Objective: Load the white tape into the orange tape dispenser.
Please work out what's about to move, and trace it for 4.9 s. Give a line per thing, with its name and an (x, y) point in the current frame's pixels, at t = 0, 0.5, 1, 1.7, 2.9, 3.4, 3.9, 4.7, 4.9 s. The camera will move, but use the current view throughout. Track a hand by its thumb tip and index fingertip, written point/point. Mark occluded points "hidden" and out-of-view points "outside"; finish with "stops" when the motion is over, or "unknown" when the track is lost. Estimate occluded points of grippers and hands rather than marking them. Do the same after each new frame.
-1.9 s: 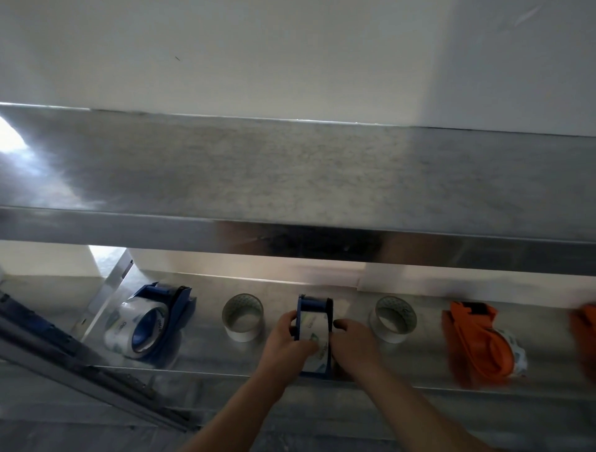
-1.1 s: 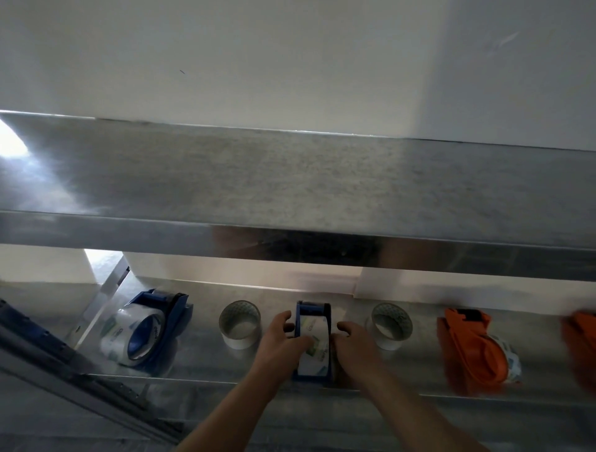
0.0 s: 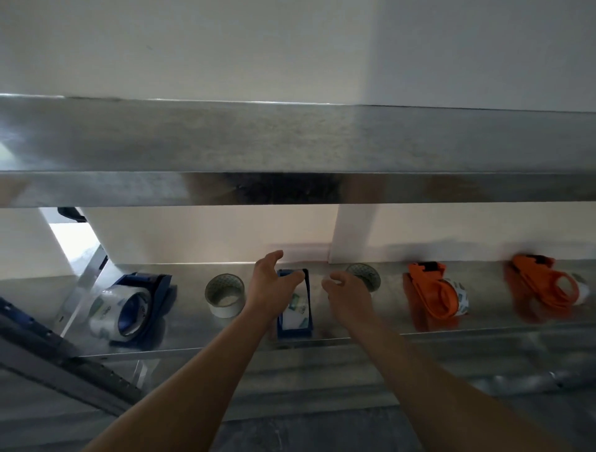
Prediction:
orange tape dispenser: (433, 291) (433, 291) (433, 291) (433, 291) (433, 291) (439, 280) (439, 285) (445, 289) (447, 291)
thin printed tape core: (456, 297) (456, 297) (456, 297) (456, 297) (452, 297) (449, 296) (450, 296) (476, 280) (490, 268)
left hand: (302, 270)/(281, 248) (353, 265)/(329, 241) (424, 283)/(397, 256) (463, 278)/(434, 254) (456, 304)/(424, 287) (451, 300)/(451, 290) (461, 309)/(447, 290) (441, 294)/(452, 286) (444, 296)/(452, 289)
right hand: (324, 279)/(330, 274) (377, 282)/(368, 280) (443, 292)/(436, 282) (497, 291)/(491, 285) (465, 289)/(457, 295) (451, 288)/(452, 299) (452, 281)/(452, 295) (481, 263)/(479, 281) (496, 272)/(506, 285)

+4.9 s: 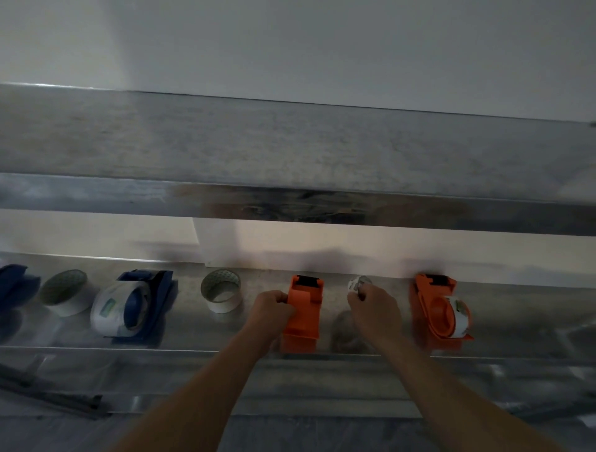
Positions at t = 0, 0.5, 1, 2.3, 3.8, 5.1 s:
thin printed tape core: (359, 287) (370, 307) (368, 304) (363, 309) stops
left hand: (291, 314)/(298, 308) (295, 327)/(302, 315) (298, 320)/(302, 312) (309, 259)/(310, 263) (516, 310)/(518, 321) outside
right hand: (356, 292)/(358, 308) (371, 323)/(363, 321) (364, 316)/(360, 314) (377, 273)/(364, 292) outside/(572, 348) outside

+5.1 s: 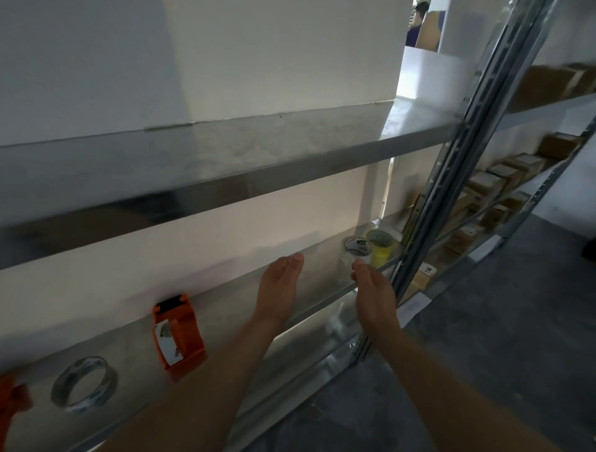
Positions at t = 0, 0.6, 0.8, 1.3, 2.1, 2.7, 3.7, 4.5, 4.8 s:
white tape roll: (356, 252) (356, 252) (356, 252) (354, 246) (329, 239) (308, 229) (195, 313) outside outside
left hand: (297, 253)/(298, 277) (330, 222)/(335, 233) (325, 220)/(332, 228) (308, 221)/(314, 229) (315, 216)/(316, 221) (300, 218)/(295, 222) (131, 362)/(160, 351) outside outside
right hand: (362, 261)/(347, 267) (368, 253)/(368, 238) (358, 256)/(358, 244) (344, 252)/(351, 254) (339, 229)/(339, 232) (325, 221)/(319, 218) (210, 311)/(203, 321) outside outside

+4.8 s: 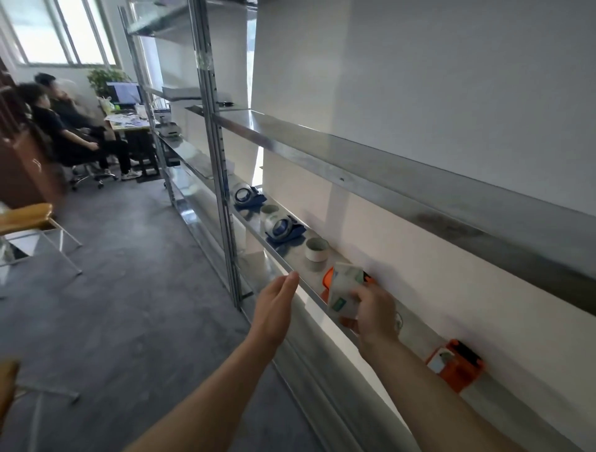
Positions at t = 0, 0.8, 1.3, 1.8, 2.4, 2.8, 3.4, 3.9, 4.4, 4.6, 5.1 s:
orange tape dispenser: (329, 281) (329, 281) (329, 281) (329, 281) (329, 281) (329, 281) (348, 285) (342, 281) (341, 281) (338, 281) (329, 285)
white tape roll: (346, 290) (332, 269) (328, 267) (349, 263) (363, 260) (356, 269) (345, 278) (342, 285) (344, 280) (349, 271) (342, 257)
left hand: (296, 270)/(308, 277) (287, 236)/(297, 245) (287, 232)/(295, 241) (309, 228)/(313, 238) (334, 223)/(340, 233) (334, 226)/(341, 236) (331, 273)/(335, 274) (345, 253)/(348, 256) (343, 254)/(346, 256) stops
right hand: (347, 293)/(342, 284) (334, 270)/(332, 265) (335, 272)/(330, 268) (357, 264)/(353, 261) (369, 264)/(367, 259) (358, 271)/(358, 270) (349, 280)/(347, 277) (342, 285)/(345, 285) (348, 281)/(351, 279) (353, 272)/(358, 267) (348, 254)/(347, 249)

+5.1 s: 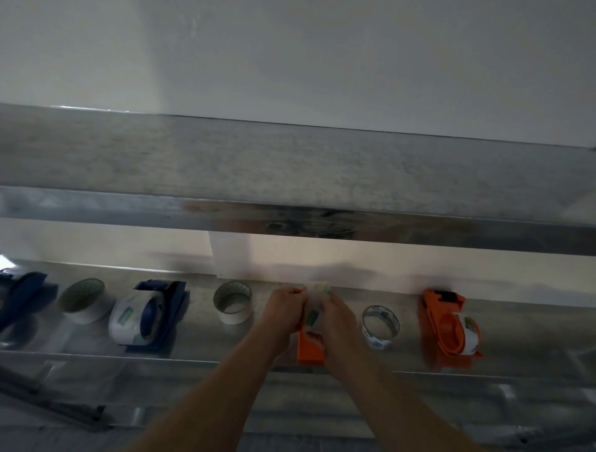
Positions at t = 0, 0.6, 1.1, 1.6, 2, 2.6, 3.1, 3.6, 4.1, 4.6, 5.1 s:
orange tape dispenser: (310, 345) (319, 321) (320, 324) (343, 302) (338, 284) (351, 298) (352, 302) (341, 306) (340, 291) (326, 271) (308, 298)
white tape roll: (316, 306) (320, 332) (320, 330) (317, 312) (311, 299) (327, 310) (330, 309) (322, 309) (317, 296) (299, 284) (276, 297)
left hand: (305, 301)/(315, 302) (313, 345)/(317, 334) (311, 341)/(321, 331) (288, 303)/(306, 316) (286, 296)/(298, 302) (297, 303)/(313, 305) (322, 316)/(323, 285) (309, 298)/(312, 296) (317, 302)/(300, 303) (289, 292)/(279, 278) (270, 285)/(281, 290)
right hand: (319, 296)/(310, 289) (336, 316)/(316, 325) (335, 317)/(321, 326) (350, 302)/(329, 309) (345, 304)/(336, 307) (346, 297)/(330, 295) (331, 315)/(328, 307) (320, 317)/(318, 312) (320, 310)/(320, 305) (318, 296)/(316, 278) (305, 325)/(294, 307)

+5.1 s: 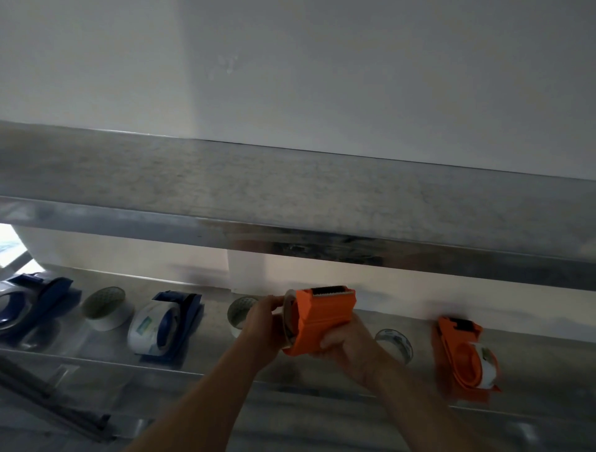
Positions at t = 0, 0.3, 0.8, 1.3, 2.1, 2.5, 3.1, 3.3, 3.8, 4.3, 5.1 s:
orange tape dispenser: (321, 319) (315, 332) (313, 343) (315, 343) (318, 338) (318, 343) (325, 342) (329, 340) (330, 341) (337, 340) (333, 348)
white tape roll: (291, 316) (296, 305) (298, 314) (302, 314) (307, 311) (309, 311) hidden hidden hidden (313, 342) hidden
left hand: (284, 303)/(296, 309) (290, 306)/(293, 316) (293, 322)/(292, 322) (298, 321)/(299, 321) (301, 312)/(302, 312) (299, 307)/(298, 305) (304, 302)/(309, 307) (310, 298)/(312, 303) (316, 297)/(318, 302) (314, 289)/(317, 295) (307, 288)/(314, 292)
right hand: (318, 346)/(307, 327) (315, 355)/(303, 330) (321, 365)/(305, 336) (324, 367)/(310, 343) (320, 363)/(308, 328) (332, 376)/(310, 342) (331, 370)/(321, 348) (333, 367)/(324, 348) (333, 366)/(328, 349) (337, 362)/(331, 347) (338, 373)/(329, 348)

